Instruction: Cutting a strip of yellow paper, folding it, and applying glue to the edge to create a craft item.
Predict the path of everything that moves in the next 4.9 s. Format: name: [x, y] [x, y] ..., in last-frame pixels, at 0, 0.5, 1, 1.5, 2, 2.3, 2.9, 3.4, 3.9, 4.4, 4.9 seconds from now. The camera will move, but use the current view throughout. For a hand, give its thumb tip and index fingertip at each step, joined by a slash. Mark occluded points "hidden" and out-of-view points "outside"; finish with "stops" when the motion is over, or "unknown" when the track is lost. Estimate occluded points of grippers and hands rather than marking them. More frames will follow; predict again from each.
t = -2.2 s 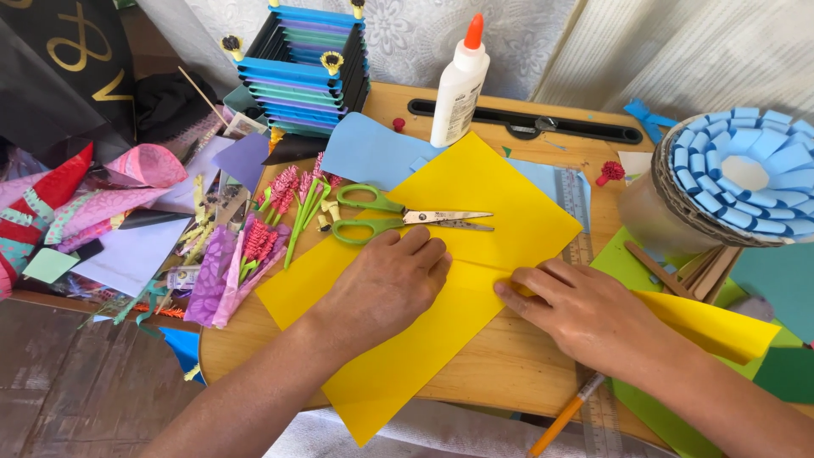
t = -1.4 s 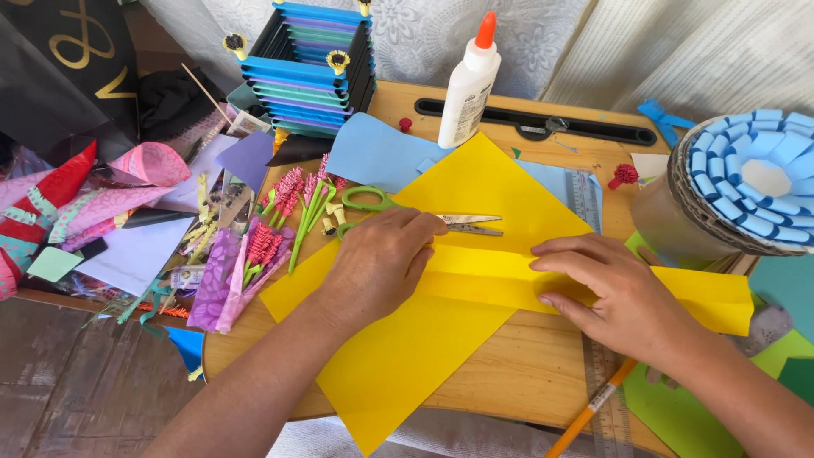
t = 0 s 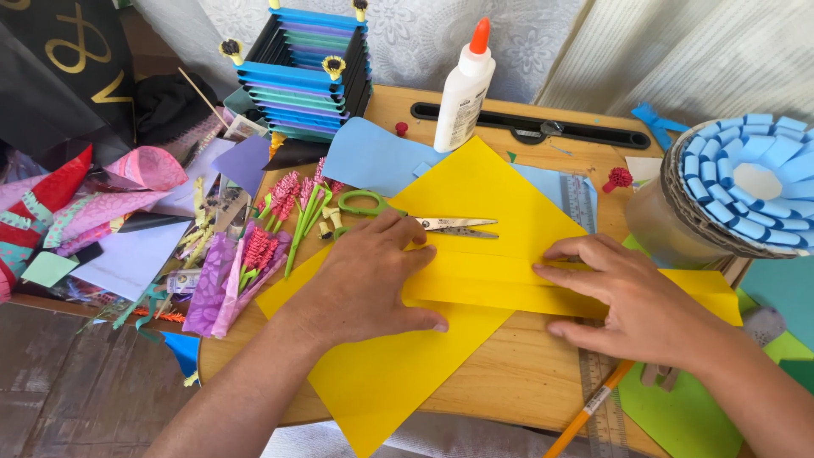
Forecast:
long yellow paper strip: [566, 285] [561, 281] [558, 285] [559, 286] [564, 269] [560, 256] [579, 219] [570, 263] [536, 295] [543, 298] [543, 291]
left hand: [446, 321]/[424, 262] [421, 258]/[430, 238] [419, 256]/[413, 258] [414, 255]/[410, 266] [422, 250]/[427, 208] [436, 227]/[427, 233] [388, 162]/[389, 168] [374, 261]/[382, 264] [384, 309]/[388, 296] [401, 273]/[405, 262] [418, 296]/[435, 282]
right hand: [555, 331]/[532, 272] [587, 273]/[573, 247] [566, 282]/[531, 268] [568, 284]/[528, 267] [589, 296]/[569, 226] [620, 277]/[612, 258] [756, 271]/[741, 183] [735, 298]/[745, 301] [689, 325]/[676, 326] [578, 340]/[582, 290] [553, 330]/[549, 246]

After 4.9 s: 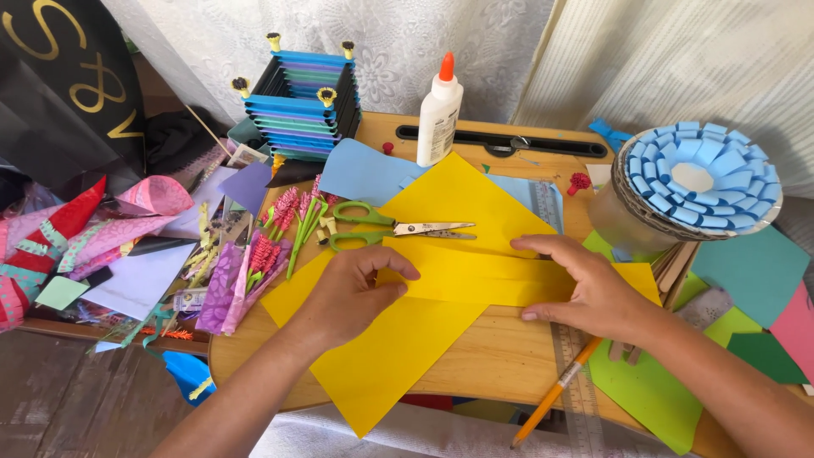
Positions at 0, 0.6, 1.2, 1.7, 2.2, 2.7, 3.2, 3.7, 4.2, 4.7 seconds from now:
long yellow paper strip: [511, 280] [523, 264] [530, 277] [534, 259] [537, 254] [544, 246] [545, 261] [559, 292] [541, 305] [582, 321]
left hand: [402, 289]/[416, 276] [405, 261]/[412, 238] [387, 256]/[390, 233] [383, 269]/[389, 237] [392, 254]/[392, 224] [398, 255]/[393, 219] [393, 249]/[396, 234] [421, 262]/[424, 254] [418, 277]/[430, 270] [428, 284]/[443, 276]
right hand: [524, 316]/[515, 242] [554, 308]/[550, 222] [619, 318]/[591, 236] [671, 274]/[680, 234] [680, 291]/[683, 253] [690, 277]/[704, 242] [692, 284]/[691, 264] [602, 318]/[589, 238] [500, 287]/[486, 257] [454, 293]/[446, 279]

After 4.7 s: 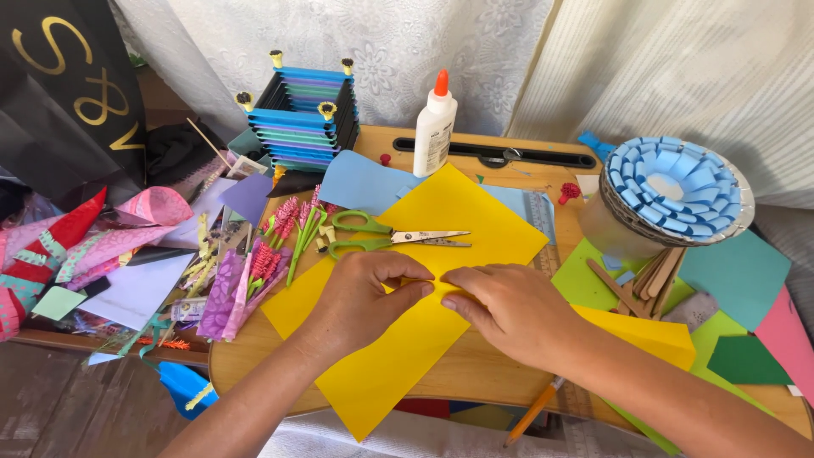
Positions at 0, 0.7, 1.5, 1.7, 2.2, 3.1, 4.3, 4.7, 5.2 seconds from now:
long yellow paper strip: [572, 323] [540, 317] [539, 306] [535, 308] [558, 319] [555, 323] stops
left hand: [425, 288]/[439, 281] [424, 278]/[438, 270] [405, 287]/[419, 267] [408, 281]/[414, 275] [394, 293]/[390, 310] [387, 302]/[388, 316] [393, 320]/[396, 332] stops
right hand: [450, 297]/[442, 284] [480, 303]/[467, 281] [505, 294]/[494, 282] [507, 296]/[497, 290] [513, 322]/[502, 323] [506, 327]/[501, 327] [508, 334]/[499, 334] [532, 314]/[504, 310] [531, 317]/[505, 312]

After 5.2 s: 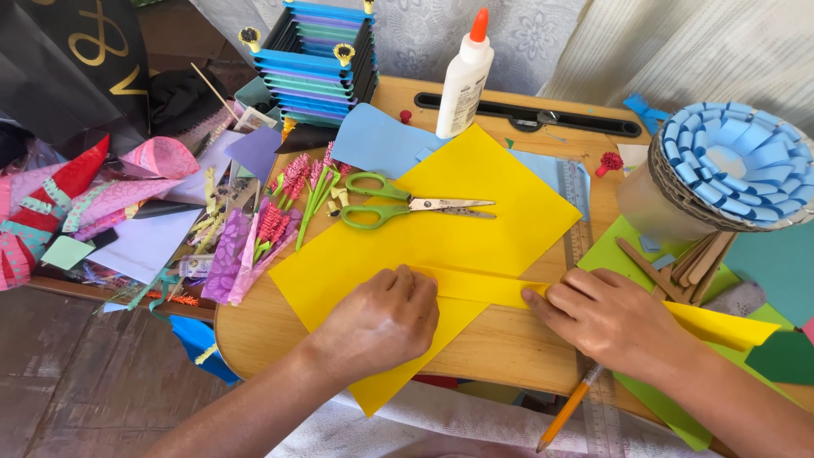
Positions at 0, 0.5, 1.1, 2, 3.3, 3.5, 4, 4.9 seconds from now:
long yellow paper strip: [588, 305] [586, 273] [572, 260] [567, 251] [563, 150] [556, 142] [543, 150] [543, 150]
white glue bottle with orange tip: [464, 87] [464, 87] [464, 87] [465, 87] [457, 155] [461, 161] [480, 186] [484, 200]
left hand: [412, 289]/[410, 301] [424, 253]/[418, 269] [440, 132]/[412, 75] [483, 109]/[464, 78] [483, 167]/[463, 127] [485, 183]/[466, 132] [499, 216]/[491, 165] [499, 226]/[497, 173]
right hand: [561, 296]/[534, 290] [569, 258]/[532, 254] [595, 247]/[591, 244] [591, 264]/[584, 226] [538, 224]/[540, 191] [523, 233]/[536, 183] [522, 234]/[527, 182] [523, 235]/[526, 184]

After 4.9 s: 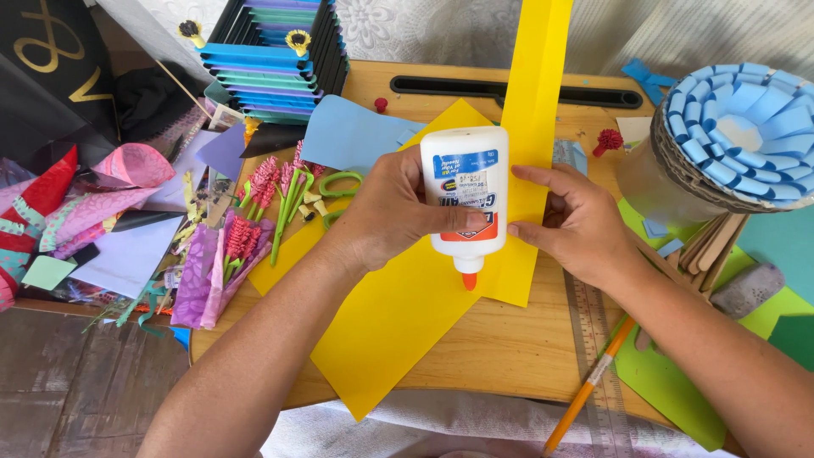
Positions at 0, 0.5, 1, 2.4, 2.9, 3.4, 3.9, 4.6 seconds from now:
long yellow paper strip: [530, 134] [525, 134] [518, 136] [519, 186] [517, 188] [523, 233] [524, 253] [520, 253]
white glue bottle with orange tip: [466, 197] [465, 196] [462, 183] [477, 196] [464, 172] [456, 163] [487, 201] [474, 183]
left hand: [484, 227]/[479, 165] [484, 226]/[480, 164] [485, 215]/[477, 153] [499, 226]/[490, 166] [490, 200]/[477, 148] [484, 190]/[468, 138] [509, 232]/[503, 172] [495, 216]/[487, 158]
right hand: [514, 229]/[514, 172] [519, 223]/[520, 166] [518, 225]/[517, 169] [519, 242]/[515, 199] [522, 244]/[515, 202] [529, 245]/[517, 216] [526, 260]/[515, 239] [529, 260]/[510, 230]

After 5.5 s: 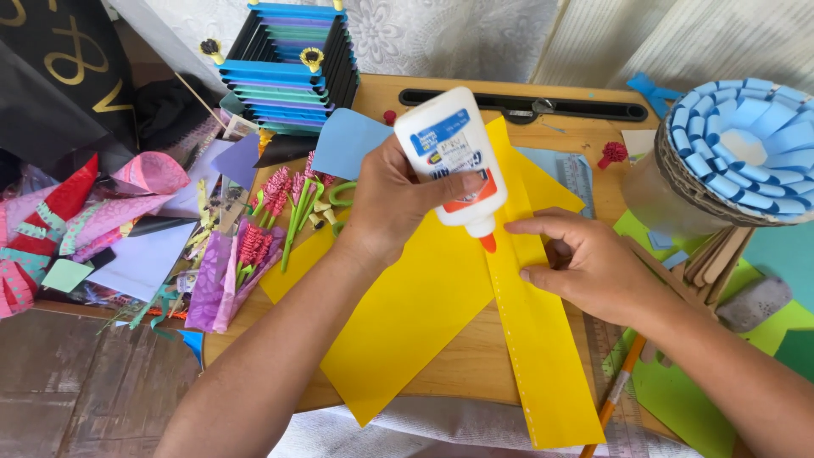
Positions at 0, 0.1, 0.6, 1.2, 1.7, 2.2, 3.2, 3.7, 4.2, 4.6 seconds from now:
long yellow paper strip: [524, 280] [524, 280] [528, 289] [529, 296] [548, 328] [564, 334] [581, 335] [588, 317] [513, 284] [497, 272]
white glue bottle with orange tip: [452, 160] [462, 172] [459, 166] [434, 142] [458, 167] [445, 156] [415, 132] [425, 96] [437, 88] [441, 102]
left hand: [485, 187]/[464, 137] [494, 201]/[476, 149] [492, 198]/[474, 145] [467, 168]/[442, 124] [489, 193]/[470, 145] [477, 183]/[456, 132] [449, 155]/[419, 112] [444, 94]/[455, 98] [423, 114]/[454, 119] [450, 144]/[477, 150]
right hand: [529, 274]/[508, 238] [529, 274]/[509, 232] [529, 277]/[509, 231] [535, 280]/[509, 240] [526, 279]/[504, 249] [542, 291]/[512, 263] [547, 296]/[520, 276] [560, 265]/[531, 235] [577, 239]/[541, 212] [565, 229]/[544, 210]

